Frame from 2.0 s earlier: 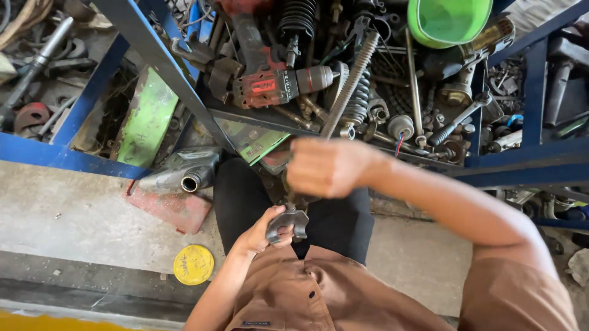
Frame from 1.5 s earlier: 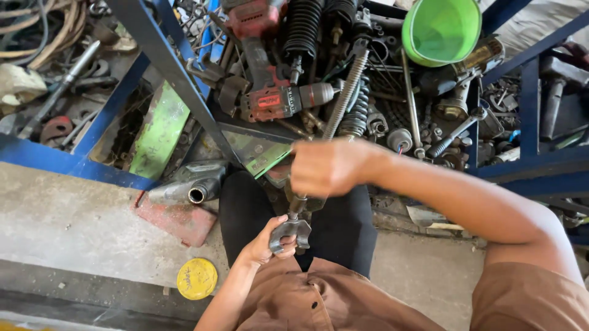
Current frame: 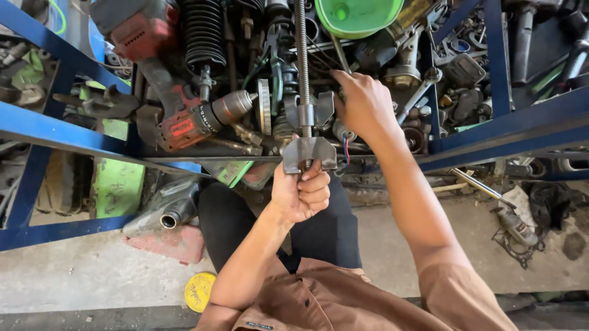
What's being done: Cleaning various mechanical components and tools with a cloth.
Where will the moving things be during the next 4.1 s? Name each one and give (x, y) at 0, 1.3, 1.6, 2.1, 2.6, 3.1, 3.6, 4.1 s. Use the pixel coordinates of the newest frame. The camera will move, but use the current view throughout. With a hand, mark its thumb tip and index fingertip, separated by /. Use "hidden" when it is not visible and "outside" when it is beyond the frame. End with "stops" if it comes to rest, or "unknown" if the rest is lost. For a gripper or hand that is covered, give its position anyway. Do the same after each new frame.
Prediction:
metal spring compressor with threaded rod: (305, 97) (345, 88) (330, 82) (328, 89) (315, 102) (293, 108) stops
yellow-green cloth: hidden (391, 132) (394, 137) (381, 117) (416, 94) (432, 62) (352, 27) (276, 192)
green plastic funnel: (357, 11) (357, 11) (357, 11) (357, 11) (357, 11) (357, 11) outside (199, 176)
left hand: (292, 137)/(298, 179) (354, 146)/(348, 168) (346, 134)/(341, 153) (337, 130)/(343, 154) (314, 156)/(351, 163) (275, 187)/(305, 190) (247, 195)/(273, 197) (171, 227)/(164, 170)
right hand: (335, 93)/(336, 70) (369, 124)/(376, 120) (380, 129)/(379, 123) (359, 110)/(368, 106) (397, 87)/(405, 86) (409, 49)/(433, 51) (332, 34)/(338, 19) (251, 224)/(255, 203)

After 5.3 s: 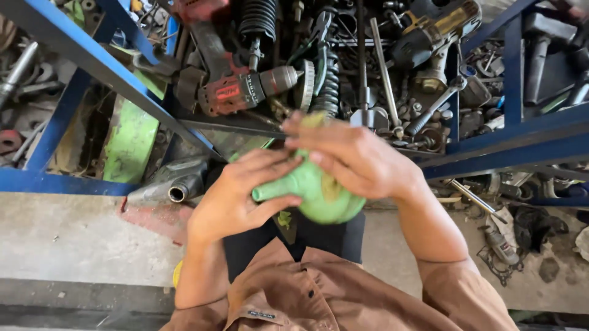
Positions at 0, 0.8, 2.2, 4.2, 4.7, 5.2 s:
yellow-green cloth: (318, 124) (369, 134) (289, 244) hidden hidden (262, 232)
green plastic funnel: (313, 188) (282, 159) (283, 183) outside (380, 58) (380, 58)
yellow and black impact wrench: (437, 32) (437, 32) (437, 32) hidden (478, 69) (243, 211)
left hand: (298, 206)/(299, 161) (244, 173)/(250, 144) (234, 188)/(262, 160) (373, 49)/(366, 31) (350, 109)/(349, 109) (199, 241)/(220, 190)
right hand: (314, 157)/(291, 138) (360, 127)/(353, 138) (303, 240)/(293, 236) unknown

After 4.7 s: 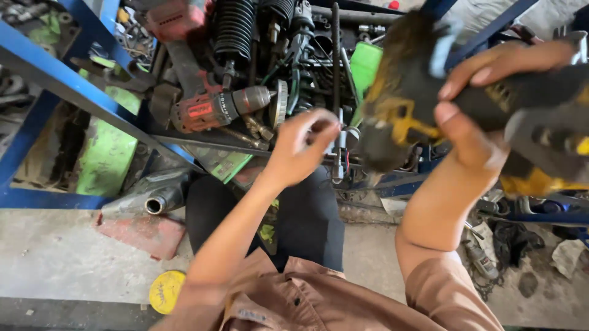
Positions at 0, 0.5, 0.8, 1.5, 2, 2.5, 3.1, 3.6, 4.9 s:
yellow-green cloth: hidden (247, 254) (266, 241) (200, 196) (197, 213) (248, 206) (255, 195) (171, 215) (192, 240)
yellow and black impact wrench: (460, 101) (223, 231) (182, 246) (204, 230) (201, 222) (212, 242) (208, 218) (211, 196) (189, 211)
left hand: (339, 128)/(339, 127) (184, 257)/(208, 203) (145, 276)/(141, 238) (193, 235)/(178, 215) (194, 228)/(180, 210) (189, 262)/(189, 232) (180, 237)/(179, 214) (170, 220)/(189, 209) (142, 236)/(158, 218)
right hand: (433, 107)/(477, 72) (210, 253)/(195, 212) (241, 231)/(252, 229) (219, 208)/(200, 199) (224, 220)/(201, 220) (250, 203)/(238, 209) (248, 189)/(240, 186) (197, 251)/(170, 238) (205, 266)/(185, 264)

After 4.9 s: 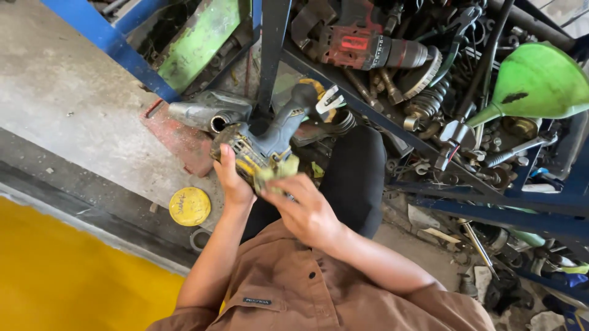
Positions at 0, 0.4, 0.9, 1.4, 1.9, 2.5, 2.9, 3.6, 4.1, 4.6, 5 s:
yellow-green cloth: (278, 171) (293, 155) (299, 175) (296, 169) (288, 165) (316, 168) (300, 171) (296, 176) (296, 181) (326, 177) (319, 175)
yellow and black impact wrench: (269, 143) (268, 148) (274, 145) (275, 158) (296, 171) (300, 163) (294, 148) (296, 149) (283, 179) (307, 187) (290, 191)
left hand: (222, 146)/(236, 136) (215, 150)/(234, 133) (220, 139)/(240, 127) (289, 194)/(277, 152) (313, 192)/(296, 164) (308, 194)/(285, 158) (292, 174)/(271, 147) (294, 180)/(275, 149) (295, 193)/(284, 171) (321, 206)/(308, 176) (318, 204)/(278, 140)
right hand: (278, 201)/(266, 190) (291, 175)/(286, 168) (306, 169)/(303, 162) (279, 163)/(275, 151) (304, 181)/(293, 167) (320, 196)/(306, 182) (296, 209)/(278, 181) (303, 202)/(290, 196) (292, 180)/(282, 162) (321, 180)/(314, 171) (306, 210)/(303, 187)

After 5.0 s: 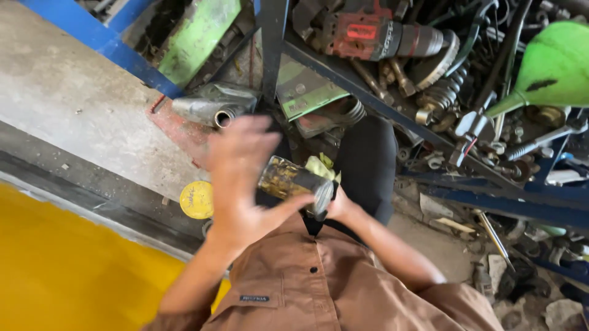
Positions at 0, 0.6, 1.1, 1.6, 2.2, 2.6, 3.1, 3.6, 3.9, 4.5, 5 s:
yellow-green cloth: (322, 168) (344, 159) (260, 180) (253, 169) (268, 171) (288, 188) (318, 160) (323, 153) (300, 179) (305, 173) (303, 133)
yellow and black impact wrench: (293, 186) (263, 164) (269, 159) (265, 155) (286, 146) (293, 181) (268, 168) (280, 171) (270, 167) (277, 178) (286, 190)
left hand: (317, 202)/(273, 139) (221, 159)/(264, 134) (233, 162)/(284, 142) (234, 164)/(280, 145) (255, 163)/(283, 148) (272, 166)/(297, 150) (235, 154)/(274, 146) (250, 156)/(285, 150) (231, 149)/(296, 127) (240, 163)/(277, 158) (256, 165)/(295, 165)
right hand: (310, 204)/(306, 181) (314, 161)/(308, 145) (278, 203)/(265, 191) (288, 183)/(268, 173) (300, 197)/(275, 190) (304, 198)/(284, 186) (301, 202)/(305, 181) (316, 167)/(322, 158) (283, 218)/(277, 207) (315, 182)/(305, 173) (312, 144)/(311, 133)

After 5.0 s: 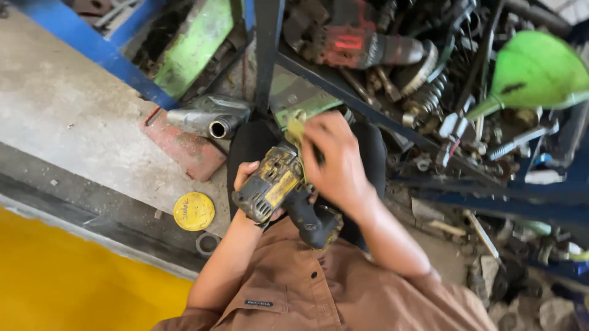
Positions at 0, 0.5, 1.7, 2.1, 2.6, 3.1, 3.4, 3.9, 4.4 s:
yellow-green cloth: (296, 129) (275, 193) (308, 150) (292, 179) (311, 182) (298, 185) (351, 203) (453, 171) (485, 127)
green plastic funnel: (536, 74) (536, 74) (536, 74) (536, 74) (536, 74) (536, 74) (536, 74) (536, 74) outside
yellow and black impact wrench: (281, 186) (276, 162) (270, 173) (247, 156) (234, 156) (228, 160) (249, 185) (368, 108) (464, 12)
left hand: (251, 162)/(290, 161) (248, 153)/(292, 146) (237, 146)/(263, 139) (203, 136)/(265, 122) (233, 139)/(267, 116) (222, 167)/(256, 120) (249, 213)/(270, 159) (340, 84)/(385, 119) (466, 26)/outside
right hand: (305, 139)/(304, 128) (282, 212)/(270, 201) (304, 157)/(303, 144) (314, 208)/(299, 198) (308, 192)/(312, 191) (305, 215)/(306, 206) (385, 195)/(386, 192) (478, 185)/(484, 200) (518, 106)/(562, 113)

